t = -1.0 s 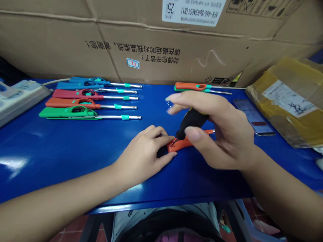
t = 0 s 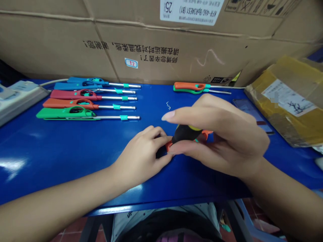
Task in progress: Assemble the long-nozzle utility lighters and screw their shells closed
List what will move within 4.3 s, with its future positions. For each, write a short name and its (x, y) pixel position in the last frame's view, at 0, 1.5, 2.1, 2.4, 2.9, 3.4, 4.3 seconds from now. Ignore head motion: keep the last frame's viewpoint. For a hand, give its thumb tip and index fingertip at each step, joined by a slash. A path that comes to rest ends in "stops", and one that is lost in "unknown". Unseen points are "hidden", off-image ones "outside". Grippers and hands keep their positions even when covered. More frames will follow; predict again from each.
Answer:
orange long-nozzle lighter: (188, 141) (187, 141) (189, 139) (190, 139) (186, 134) (172, 111) (176, 115)
black and yellow screwdriver: (186, 132) (183, 127) (187, 123) (258, 90) (234, 113) (228, 101) (209, 110)
left hand: (173, 151)/(175, 145) (174, 151)/(171, 145) (174, 151)/(170, 145) (171, 150)/(172, 140) (174, 140)/(173, 133) (158, 115)/(156, 109) (162, 121)/(163, 114)
right hand: (175, 144)/(164, 122) (178, 140)/(164, 118) (180, 134)/(171, 108) (245, 80)/(239, 63) (223, 127)/(222, 121) (213, 113)/(212, 109) (200, 111)/(193, 110)

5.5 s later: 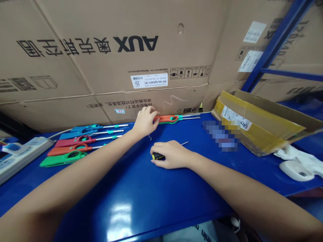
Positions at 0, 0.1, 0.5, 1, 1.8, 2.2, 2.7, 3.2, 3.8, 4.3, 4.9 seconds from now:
orange long-nozzle lighter: (169, 119) (169, 119) (171, 126) stops
black and yellow screwdriver: (159, 156) (159, 156) (158, 144) (167, 133) (172, 133) stops
green lighter body shell: (65, 161) (65, 161) (69, 161) (74, 161) (146, 172) (151, 173) (149, 174) (153, 174) (149, 176) (154, 176) (153, 177)
green lighter cover shell: (63, 159) (63, 159) (67, 159) (72, 159) (145, 170) (148, 169) (146, 170) (148, 168) (145, 159) (147, 158) (147, 157)
metal nozzle with wired igniter: (99, 159) (99, 159) (99, 159) (102, 158) hidden hidden (169, 168) (173, 169) (182, 170) (182, 170) hidden
left hand: (157, 119)/(160, 115) (153, 121)/(155, 118) (105, 151)/(113, 143) (82, 159)/(86, 160) (153, 173)/(155, 170) (148, 178)/(150, 159) (146, 178)/(151, 165) (153, 176)/(154, 165) (144, 163)/(145, 156) (149, 184)/(151, 174) (150, 184)/(151, 174)
right hand: (155, 161)/(154, 158) (157, 160)/(153, 157) (162, 147)/(154, 145) (168, 136)/(163, 132) (159, 167)/(159, 165) (172, 167)/(173, 168) (168, 176)/(160, 163) (167, 176)/(153, 166) (160, 152)/(159, 151) (158, 161)/(157, 156) (170, 169)/(173, 173)

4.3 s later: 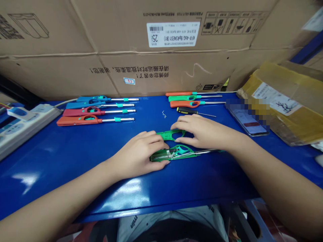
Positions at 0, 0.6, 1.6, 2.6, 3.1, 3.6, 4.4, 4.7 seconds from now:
green lighter body shell: (172, 155) (171, 155) (172, 154) (170, 149) (178, 158) stops
green lighter cover shell: (168, 135) (168, 134) (168, 134) (168, 134) (168, 134) (162, 133) (163, 129) (163, 129)
teal plastic trigger: (180, 150) (181, 149) hidden hidden (177, 125) stops
metal nozzle with wired igniter: (207, 152) hidden (182, 150) (185, 138) (187, 137) (193, 138) (204, 142) (204, 142)
small lighter gas tank: (160, 155) (161, 156) (162, 155) (166, 143) (163, 142) (163, 142) (160, 146) (163, 146)
left hand: (167, 162)/(168, 151) (168, 162)/(169, 152) (168, 158)/(167, 151) (168, 160)/(166, 149) (167, 166)/(169, 167) (156, 139)/(157, 139) (163, 151)/(169, 145) (162, 147)/(168, 145)
right hand: (177, 140)/(175, 134) (192, 149)/(195, 153) (184, 145)/(185, 150) (194, 137)/(194, 142) (194, 135)/(189, 138) (181, 132)/(183, 135) (182, 128)/(180, 125) (184, 126)/(181, 124)

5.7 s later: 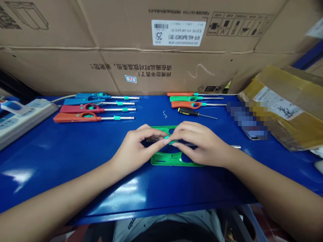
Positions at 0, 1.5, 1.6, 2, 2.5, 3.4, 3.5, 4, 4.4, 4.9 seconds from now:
green lighter body shell: (176, 159) (177, 158) (175, 157) (174, 153) (169, 155) stops
teal plastic trigger: (169, 140) (183, 138) (184, 138) (186, 125) (194, 120) (191, 127) (189, 134) (191, 153) (191, 157) (188, 158)
metal nozzle with wired igniter: (236, 147) (236, 147) (236, 147) (236, 147) (236, 147) (223, 160) (219, 156) (210, 155) (213, 159) (216, 163)
left hand: (169, 142)/(168, 138) (170, 163)/(170, 151) (169, 161)/(168, 152) (171, 147)/(171, 143) (177, 139)/(178, 136) (186, 165)/(190, 160) (180, 162)/(184, 157) (174, 158)/(179, 154) (176, 158)/(180, 154) (177, 159)/(181, 155)
right hand: (176, 145)/(169, 142) (181, 137)/(179, 135) (181, 134)/(179, 133) (185, 124)/(182, 121) (189, 116)/(190, 114) (189, 125)/(183, 123) (186, 134)/(180, 131) (190, 156)/(188, 152) (190, 160)/(186, 157) (186, 160)/(180, 154)

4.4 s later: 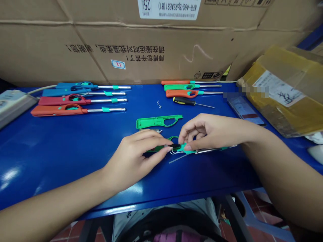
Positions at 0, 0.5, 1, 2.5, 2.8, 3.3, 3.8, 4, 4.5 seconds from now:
teal plastic trigger: (186, 149) (182, 150) (179, 150) (179, 145) (177, 144) stops
left hand: (169, 150)/(174, 146) (171, 151)/(175, 147) (170, 150)/(175, 148) (167, 148)/(172, 143) (166, 148)/(171, 143) (164, 152)/(168, 136) (163, 150)/(166, 137) (165, 152)/(167, 139) (166, 152)/(168, 144)
right hand: (185, 152)/(181, 148) (180, 152)/(174, 146) (178, 152)/(175, 147) (176, 148)/(177, 145) (174, 144)/(175, 144) (170, 140)/(171, 137) (171, 142)/(172, 139) (171, 143)/(173, 140) (173, 140)/(175, 140)

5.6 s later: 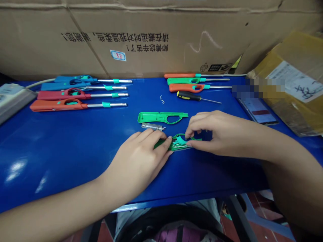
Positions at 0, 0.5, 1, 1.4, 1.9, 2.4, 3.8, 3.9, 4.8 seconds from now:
metal nozzle with wired igniter: (215, 149) (215, 149) (215, 149) (215, 149) hidden hidden hidden hidden (197, 140)
left hand: (170, 151)/(170, 142) (170, 152)/(172, 143) (170, 153)/(175, 143) (170, 154)/(175, 141) (173, 152)/(176, 141) (173, 147)/(174, 145) (166, 139)/(178, 134) (166, 140)/(177, 133) (168, 147)/(179, 144)
right hand: (189, 141)/(189, 144) (192, 142)/(191, 151) (186, 148)/(189, 145) (192, 153)/(187, 137) (190, 150)/(193, 147) (189, 147)/(193, 149) (179, 141)/(178, 132) (178, 139)/(178, 130) (198, 138)/(199, 142)

